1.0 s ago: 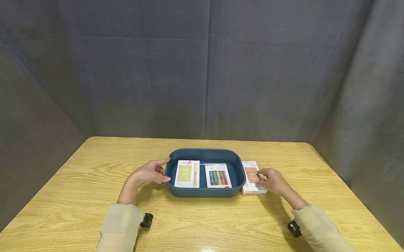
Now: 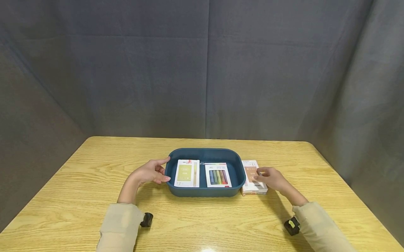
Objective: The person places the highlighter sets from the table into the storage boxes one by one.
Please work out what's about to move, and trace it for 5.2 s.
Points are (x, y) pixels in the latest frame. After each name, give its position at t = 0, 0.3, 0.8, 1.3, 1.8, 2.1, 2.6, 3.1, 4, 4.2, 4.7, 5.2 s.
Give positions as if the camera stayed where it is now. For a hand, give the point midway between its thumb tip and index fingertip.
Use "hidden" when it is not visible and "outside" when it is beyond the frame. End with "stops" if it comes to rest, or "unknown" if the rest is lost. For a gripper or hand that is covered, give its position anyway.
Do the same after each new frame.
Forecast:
white and orange highlighter box: (254, 176) (254, 176) (254, 175) (254, 174) (254, 174) (255, 174) (255, 174) (258, 170) (261, 162) (259, 161) (252, 159) (246, 159)
right hand: (253, 171) (255, 171) (256, 167) (256, 163) (257, 165) (258, 165) (259, 164) (263, 158) (267, 150) (266, 150) (259, 150) (254, 150)

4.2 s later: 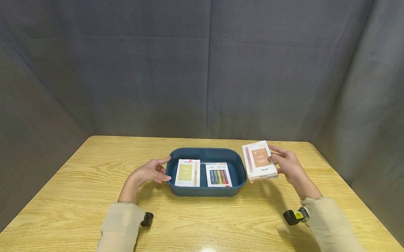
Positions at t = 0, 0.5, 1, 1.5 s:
white and orange highlighter box: (259, 161) (253, 159) (247, 159) hidden
right hand: (266, 150) (259, 150) (254, 150) unknown

